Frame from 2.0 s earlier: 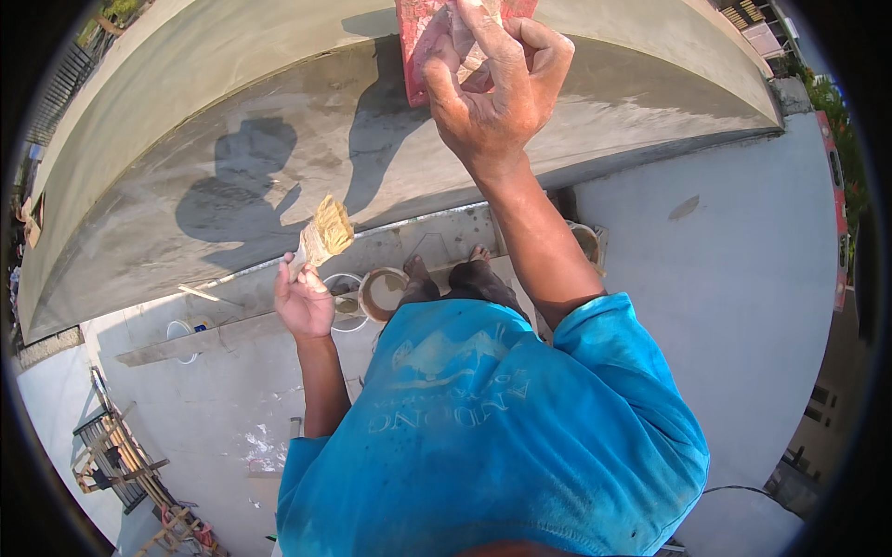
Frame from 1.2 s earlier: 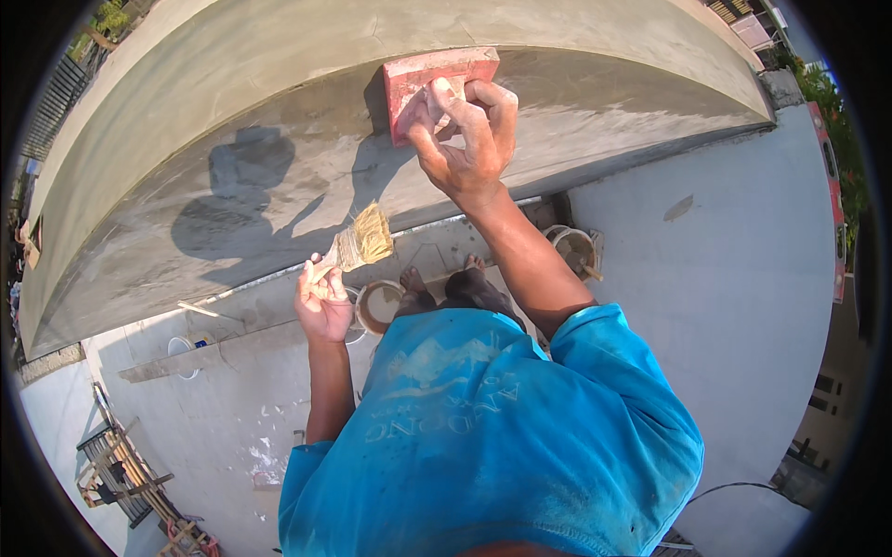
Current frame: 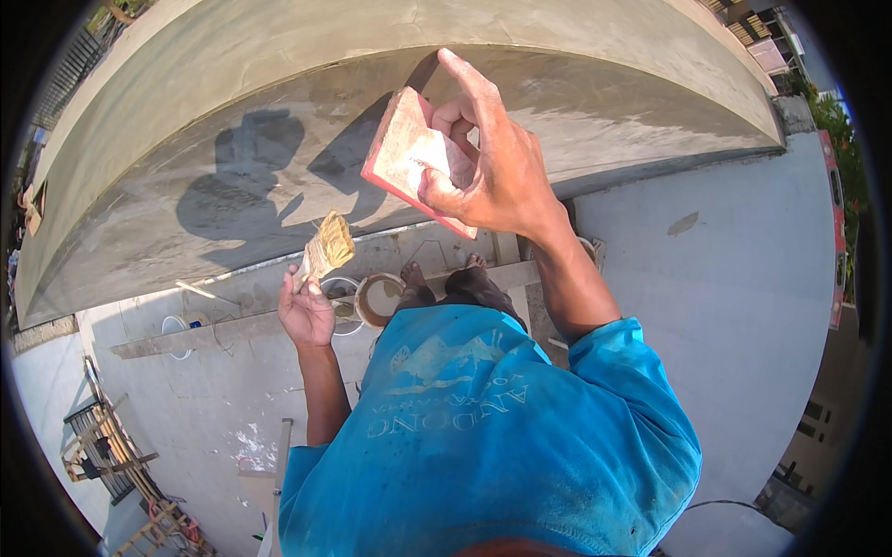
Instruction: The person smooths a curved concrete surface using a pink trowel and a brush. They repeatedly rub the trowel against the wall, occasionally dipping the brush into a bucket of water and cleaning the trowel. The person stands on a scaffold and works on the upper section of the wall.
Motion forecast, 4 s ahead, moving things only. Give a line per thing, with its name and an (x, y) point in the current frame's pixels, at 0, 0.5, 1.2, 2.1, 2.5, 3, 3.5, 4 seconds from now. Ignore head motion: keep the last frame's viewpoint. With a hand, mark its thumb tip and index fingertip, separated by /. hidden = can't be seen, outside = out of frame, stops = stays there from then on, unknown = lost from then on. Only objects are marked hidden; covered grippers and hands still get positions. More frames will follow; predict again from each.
pink sponge trowel: (418, 159) (422, 165) (471, 184) (379, 87) (439, 70) (465, 118) (564, 30) (515, 22)
wide paint brush: (322, 253) (319, 256) (325, 249) (304, 272) (307, 263) (320, 250) (387, 245) (346, 256)
left hand: (283, 277)/(290, 265) (282, 282)/(289, 271) (284, 267)/(292, 257) (272, 297)/(276, 284) (271, 287)/(277, 276) (280, 269)/(289, 258) (329, 258)/(342, 246) (299, 277)/(308, 263)
right hand: (437, 181)/(447, 61) (441, 189)/(428, 103) (471, 201)/(500, 155) (380, 120)/(358, 89) (432, 106)/(412, 78) (447, 139)/(440, 120) outside outside

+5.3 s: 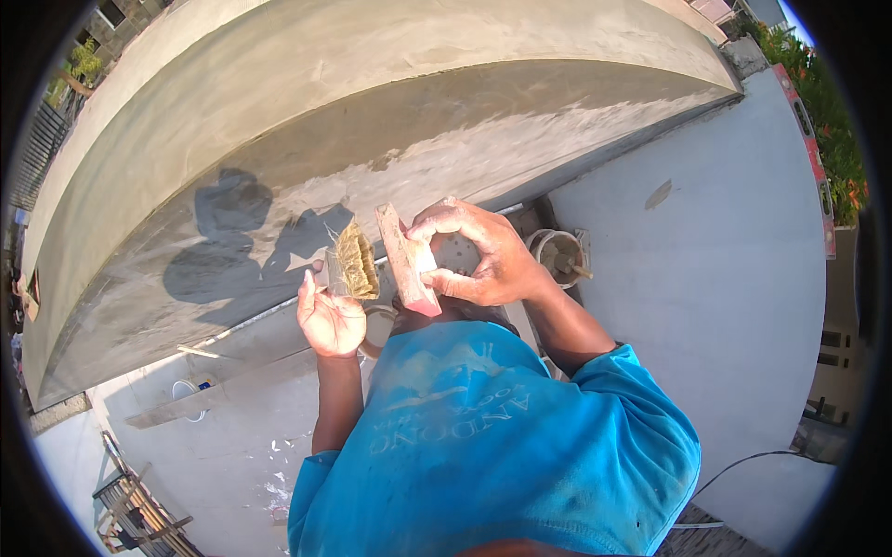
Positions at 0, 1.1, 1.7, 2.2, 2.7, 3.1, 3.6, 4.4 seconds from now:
pink sponge trowel: (408, 260) (446, 154) (522, 84) (539, 73) (596, 82) (614, 79) (573, 85) (549, 102)
wide paint brush: (346, 270) (323, 276) (323, 276) (322, 277) (319, 270) (318, 275) (309, 279) (293, 299)
left hand: (303, 273)/(315, 258) (285, 297)/(293, 283) (284, 295)/(294, 284) (285, 295)/(295, 284) (285, 287)/(296, 276) (283, 291)/(295, 280) (275, 294)/(286, 282) (271, 319)/(280, 304)
right hand: (433, 282)/(414, 236) (449, 169)/(452, 144) (511, 98)/(545, 71) (531, 88)/(563, 68) (607, 81)/(633, 77) (647, 73)/(653, 68) (568, 84)/(583, 76) (549, 105)/(567, 97)

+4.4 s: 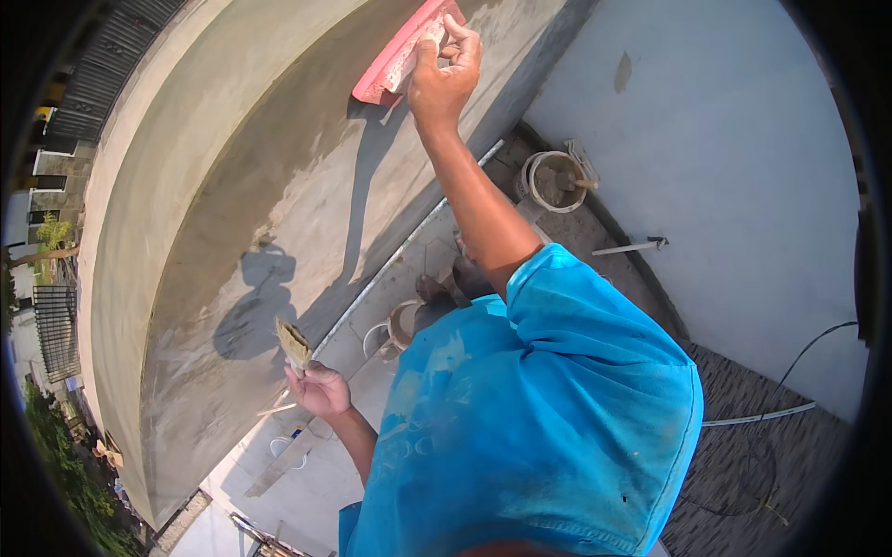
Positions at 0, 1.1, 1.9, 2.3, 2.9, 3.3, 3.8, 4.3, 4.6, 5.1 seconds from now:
pink sponge trowel: (406, 53) outside (325, 61) (395, 43) (228, 219) (300, 144) (463, 46) (248, 303) (389, 219) (487, 37)
wide paint brush: (294, 348) (316, 327) (339, 300) (319, 347) (316, 349) (326, 363) (331, 353) (324, 361) (319, 348) (317, 337)
left hand: (285, 371)/(284, 358) (296, 347)/(296, 333) (315, 333)/(315, 321) (311, 379)/(311, 367) (307, 382)/(307, 372) (320, 397)/(318, 385) (326, 387)/(319, 374) (314, 380)/(313, 368) (314, 379)/(313, 366) (306, 365)/(307, 354)
right hand: (407, 57)/(422, 36) outside (323, 86)/(356, 29) (399, 59)/(407, 26) (254, 230)/(218, 228) (310, 151)/(321, 106) (471, 21)/(464, 1) (246, 281)/(231, 254) (367, 181)/(333, 176) (490, 7)/outside

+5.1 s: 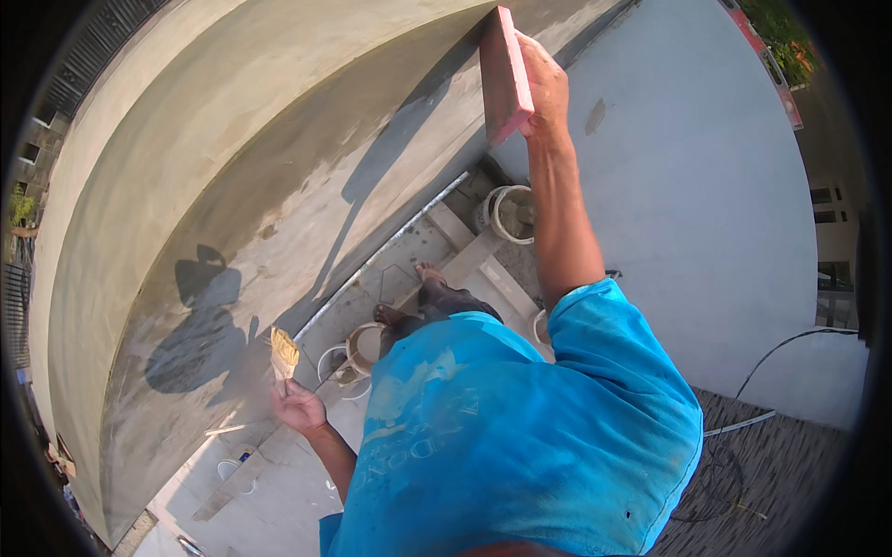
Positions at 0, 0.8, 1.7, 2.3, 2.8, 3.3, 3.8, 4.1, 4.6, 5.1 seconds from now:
pink sponge trowel: (506, 75) (400, 89) (319, 116) (308, 275) (371, 15) outside (129, 234) outside outside (132, 216)
wide paint brush: (283, 359) (283, 354) (284, 340) (270, 333) (298, 334) (366, 359) (350, 320) (360, 332) (436, 178) (357, 308)
left hand: (271, 389)/(272, 376) (269, 386)/(271, 372) (263, 371)/(266, 360) (256, 349)/(259, 329) (284, 370)/(284, 355) (373, 398)/(368, 386) (344, 370)/(338, 358) (364, 378)/(356, 367) (386, 256)/(389, 237) (359, 375)/(350, 360)
right hand: (516, 48)/(502, 32) (402, 105)/(411, 63) (335, 131)/(332, 106) (319, 287)/(300, 259) outside outside (108, 224)/(98, 232) outside outside (105, 236)/(102, 240)

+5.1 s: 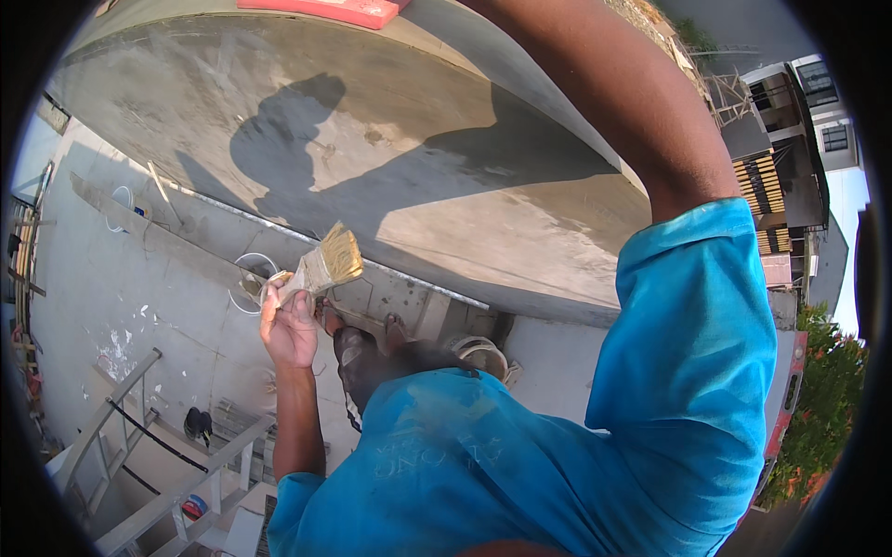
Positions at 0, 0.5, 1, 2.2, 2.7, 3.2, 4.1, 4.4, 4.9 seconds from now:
pink sponge trowel: (323, 10) (426, 23) (689, 192) (316, 9) (711, 216) (278, 20) (587, 258) (540, 141) (564, 165)
wide paint brush: (321, 269) (308, 269) (412, 201) (292, 254) (281, 304) (319, 252) (388, 248) (281, 227) (267, 216)
left hand: (262, 302)/(272, 287) (251, 306)/(260, 291) (337, 374)/(326, 368) (252, 325)/(250, 308) (252, 331)/(256, 322) (255, 292)/(263, 279) (300, 221)/(316, 216) (216, 203)/(229, 200) (206, 191)/(220, 189)
right hand: outside outside (714, 186)/(712, 123) outside (704, 202)/(697, 190) (247, 12)/(227, 18) (621, 268)/(630, 265) (571, 160)/(588, 179) (585, 179)/(600, 201)

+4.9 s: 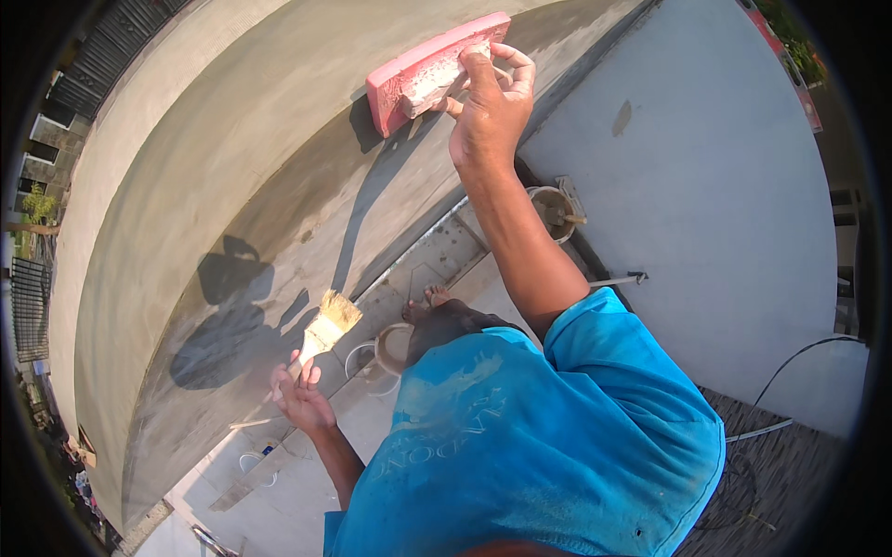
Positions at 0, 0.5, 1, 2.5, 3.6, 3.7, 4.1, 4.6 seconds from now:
pink sponge trowel: (435, 70) (340, 161) (388, 178) (494, 238) (454, 261) (455, 260) (457, 263) (441, 278)
wide paint brush: (323, 330) (318, 336) (344, 341) (409, 351) hidden hidden (389, 388) (415, 367)
small bucket of muddy water: (397, 347) (397, 347) (397, 347) (410, 339) (346, 396) (347, 399) hidden hidden
left hand: (277, 374)/(281, 361) (275, 380)/(281, 369) (314, 376)/(320, 369) (409, 349)/(418, 354) (341, 408)/(350, 413) (341, 411)/(349, 416) (385, 382)/(389, 388) (398, 361)/(403, 363)
right hand: (460, 61)/(485, 58) (372, 150)/(398, 133) (399, 172)/(415, 155) (485, 229)/(488, 238) (443, 253)/(449, 259) (444, 254)/(450, 259) (447, 253)/(451, 262) (428, 269)/(434, 275)

